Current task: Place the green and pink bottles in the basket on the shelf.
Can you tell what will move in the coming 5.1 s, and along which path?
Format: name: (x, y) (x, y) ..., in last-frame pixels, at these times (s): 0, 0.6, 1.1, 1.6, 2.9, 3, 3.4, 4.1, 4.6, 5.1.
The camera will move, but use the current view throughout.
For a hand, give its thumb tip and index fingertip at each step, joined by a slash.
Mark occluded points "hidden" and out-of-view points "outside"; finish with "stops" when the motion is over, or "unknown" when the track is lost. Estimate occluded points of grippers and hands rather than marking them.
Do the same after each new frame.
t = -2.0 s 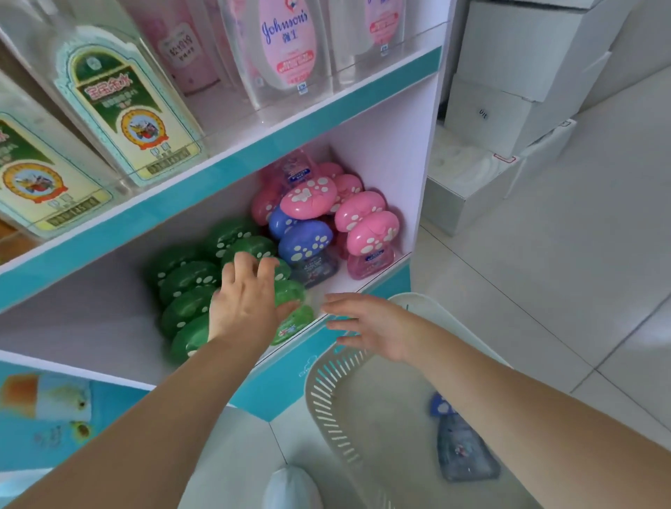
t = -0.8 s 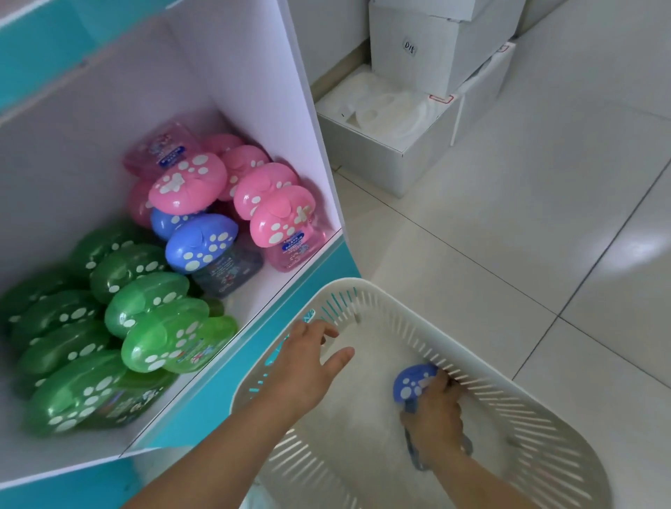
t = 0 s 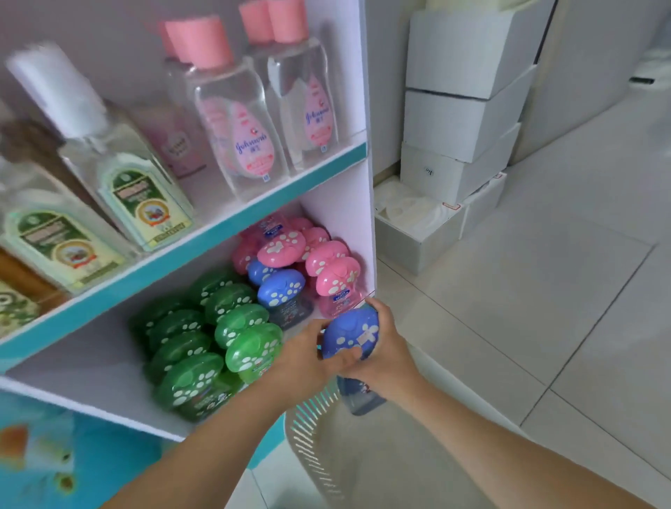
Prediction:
clear blue bottle with blue paw-print cap: (354, 357) (300, 354) (290, 365) (293, 312) (302, 311) (301, 310) (309, 310) (301, 309) (300, 301) (300, 301)
left hand: (364, 352)/(343, 327) (286, 324)/(276, 301) (289, 371)/(271, 340) (288, 307)/(273, 284) (299, 300)/(278, 278) (292, 288)/(269, 268) (318, 300)/(313, 272) (300, 308)/(291, 289) (259, 341)/(248, 312) (233, 366)/(218, 326)
right hand: (331, 370)/(359, 301) (300, 350)/(295, 287) (288, 335)/(283, 333) (303, 287)/(301, 282) (332, 287)/(327, 282) (336, 274)/(330, 259) (337, 272)/(317, 253) (339, 305)/(312, 273) (276, 362)/(259, 337) (273, 356)/(255, 332)

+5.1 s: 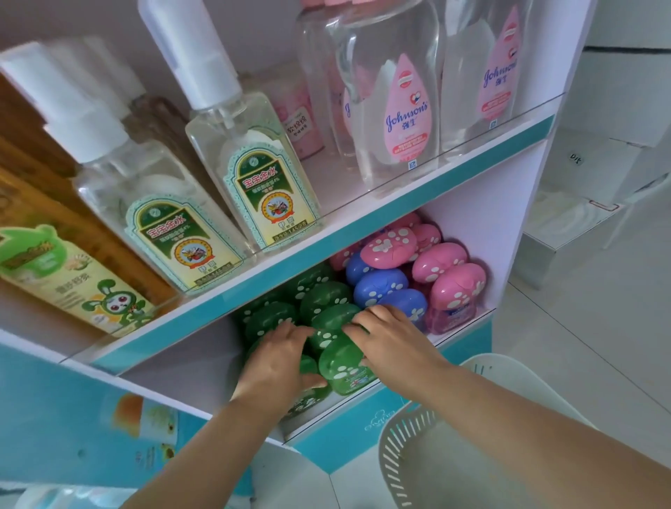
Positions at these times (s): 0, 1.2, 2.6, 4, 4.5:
left hand: (329, 377)/(316, 328) (301, 396)/(302, 350) unknown
right hand: (373, 373)/(354, 342) (345, 384)/(323, 343) unknown

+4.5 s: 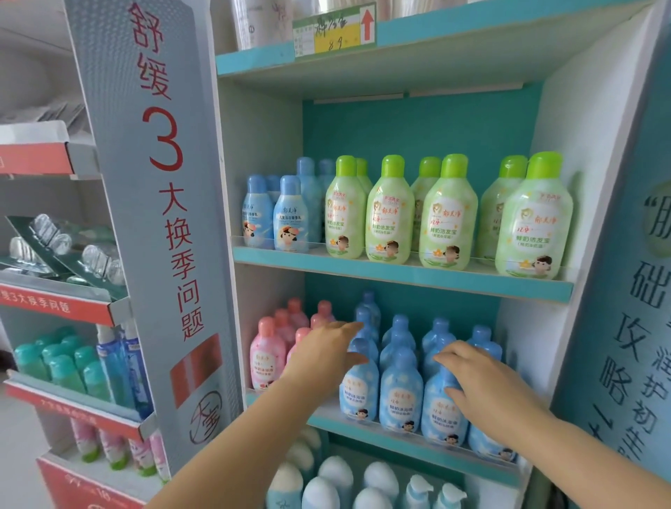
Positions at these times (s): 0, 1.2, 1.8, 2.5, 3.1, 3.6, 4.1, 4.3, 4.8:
left hand: (365, 348)/(363, 319) (309, 354)/(303, 340) (324, 497)/(325, 466) (329, 496)/(339, 472) (337, 490)/(338, 465) (346, 469)/(346, 448) (344, 468)/(345, 444) (348, 466)/(348, 443) (363, 500)/(366, 467)
right hand: (436, 375)/(422, 342) outside/(375, 492) outside/(372, 483) outside/(368, 492) outside/(360, 487) (371, 477)/(379, 456) (377, 488)/(366, 464) (377, 487)/(364, 462) (406, 485)/(397, 457)

